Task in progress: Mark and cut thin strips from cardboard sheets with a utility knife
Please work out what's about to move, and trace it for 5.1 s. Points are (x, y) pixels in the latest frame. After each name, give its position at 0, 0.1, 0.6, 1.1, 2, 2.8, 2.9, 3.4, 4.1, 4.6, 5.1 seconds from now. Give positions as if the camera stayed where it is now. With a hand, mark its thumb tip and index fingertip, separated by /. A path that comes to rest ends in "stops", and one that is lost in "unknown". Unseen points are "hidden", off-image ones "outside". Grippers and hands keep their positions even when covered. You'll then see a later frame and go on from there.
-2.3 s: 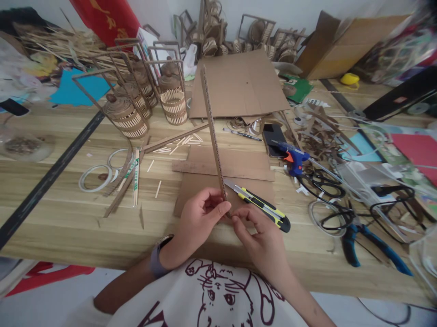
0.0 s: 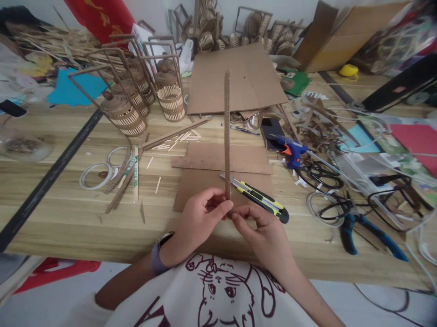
long thin cardboard strip: (227, 141) (226, 141) (224, 144) (232, 160) (257, 144) (273, 166) (267, 158) (241, 172) stops
left hand: (232, 203)/(229, 199) (232, 202)/(229, 199) (232, 200)/(228, 198) (233, 200)/(235, 199) (224, 215)/(227, 222) (224, 211)/(234, 216) (224, 207)/(233, 210) (227, 209)/(235, 215) (230, 211)/(234, 217) (235, 210)/(237, 221) (237, 207)/(233, 222)
right hand: (234, 213)/(230, 221) (235, 213)/(230, 222) (235, 213)/(233, 223) (235, 216)/(232, 225) (232, 213)/(232, 223) (234, 212)/(230, 222) (231, 213)/(226, 210) (233, 213)/(223, 208) (234, 215)/(225, 210) (243, 208)/(235, 209) (233, 213)/(229, 209)

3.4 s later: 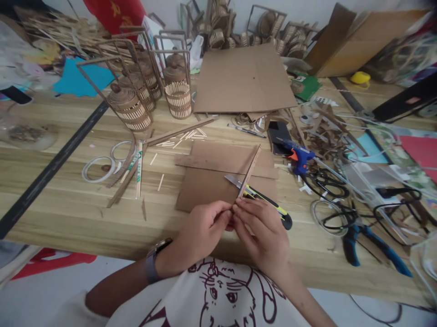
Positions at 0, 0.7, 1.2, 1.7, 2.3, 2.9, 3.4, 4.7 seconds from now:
long thin cardboard strip: (248, 175) (248, 177) (245, 180) (246, 178) (241, 183) (243, 186) (243, 182) (248, 184)
thin brown paper ribbon: hidden hidden hidden hidden hidden (265, 207) (265, 213) (274, 221)
left hand: (231, 212)/(238, 218) (234, 214)/(238, 221) (240, 214)/(241, 225) (242, 211)/(236, 225) (245, 214)/(240, 226) (241, 218)/(241, 230) (241, 216)/(240, 229) (240, 213)/(238, 226)
right hand: (237, 217)/(228, 211) (238, 219)/(230, 213) (248, 212)/(240, 213) (238, 217)/(233, 212) (244, 215)/(240, 220) (259, 210)/(254, 218) (246, 216)/(241, 215) (242, 220)/(240, 218)

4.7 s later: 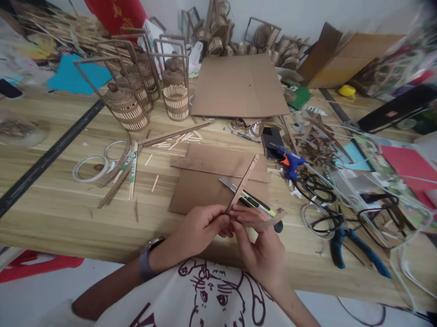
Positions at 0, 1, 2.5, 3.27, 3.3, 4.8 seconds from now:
long thin cardboard strip: (241, 186) (242, 189) (239, 194) (235, 203) (234, 203) (236, 208)
thin brown paper ribbon: (265, 223) (277, 228) (280, 226) (278, 221) (280, 220) (290, 230)
left hand: (233, 215)/(230, 228) (230, 218)/(229, 233) (230, 218)/(226, 235) (230, 222)/(227, 236) (230, 223)/(227, 237) (227, 226)/(223, 239)
right hand: (234, 222)/(233, 220) (239, 220)/(235, 218) (242, 220)/(239, 221) (250, 220)/(246, 224) (253, 219)/(249, 225) (251, 229)/(248, 227)

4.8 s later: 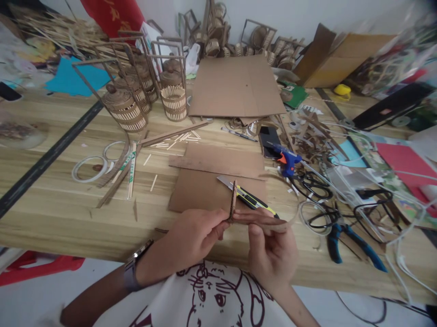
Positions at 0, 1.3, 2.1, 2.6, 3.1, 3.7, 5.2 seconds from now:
long thin cardboard strip: (233, 204) (235, 208) (233, 209) (233, 212) (230, 214) (232, 220) (206, 201)
thin brown paper ribbon: (285, 224) (286, 221) (287, 225) (291, 219) (293, 232) (294, 214) hidden
left hand: (225, 222)/(220, 235) (224, 222)/(222, 235) (228, 220)/(222, 231) (227, 221)/(225, 235) (226, 220)/(223, 230) (226, 225)/(223, 238) (199, 224)/(213, 213)
right hand: (248, 224)/(245, 222) (253, 222)/(249, 224) (253, 224)/(249, 225) (254, 219)/(247, 218) (242, 227)/(245, 226) (259, 217)/(252, 222) (259, 265)/(259, 265)

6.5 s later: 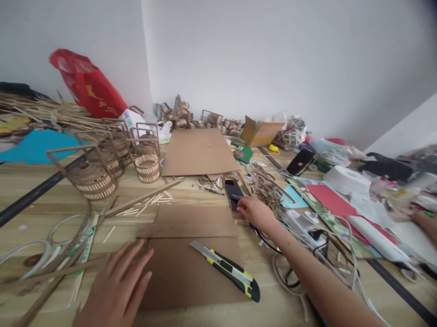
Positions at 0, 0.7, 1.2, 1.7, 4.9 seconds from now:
blue hot glue gun: (246, 213) (256, 230) stops
black smartphone: (234, 192) (234, 192) (248, 192) (263, 192) (242, 193)
left hand: (145, 276)/(153, 252) (144, 283)/(152, 265) (142, 299)/(151, 277) (153, 306)/(161, 281) (166, 319)/(173, 299)
right hand: (242, 208)/(240, 209) (257, 236)/(261, 238) unknown

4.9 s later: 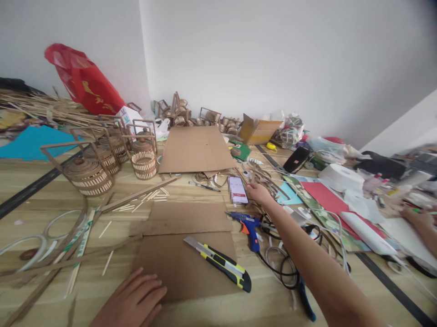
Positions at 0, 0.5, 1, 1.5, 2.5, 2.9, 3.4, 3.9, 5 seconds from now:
long thin cardboard strip: (72, 262) (72, 262) (72, 262) (72, 262) (44, 272) (38, 286) (47, 281) stops
yellow and black utility knife: (221, 262) (221, 262) (221, 262) (210, 248) (205, 206) (209, 208) stops
wide cardboard template strip: (182, 227) (182, 227) (182, 227) (182, 227) (169, 220) (170, 234) (177, 256) (185, 267) (189, 264)
left hand: (160, 309)/(167, 291) (149, 282)/(158, 268) (149, 286)/(161, 261) (151, 286)/(164, 260) (133, 259)/(135, 249) (128, 250)/(130, 239) (160, 259)/(168, 242) (152, 278)/(160, 273) (145, 283)/(158, 272)
right hand: (244, 177)/(242, 176) (225, 288)/(217, 257) (250, 241)/(249, 234) (225, 247)/(226, 235) (203, 220)/(200, 214) (210, 232)/(211, 233) (213, 251)/(215, 250) (226, 269)/(218, 257) (235, 267)/(228, 257)

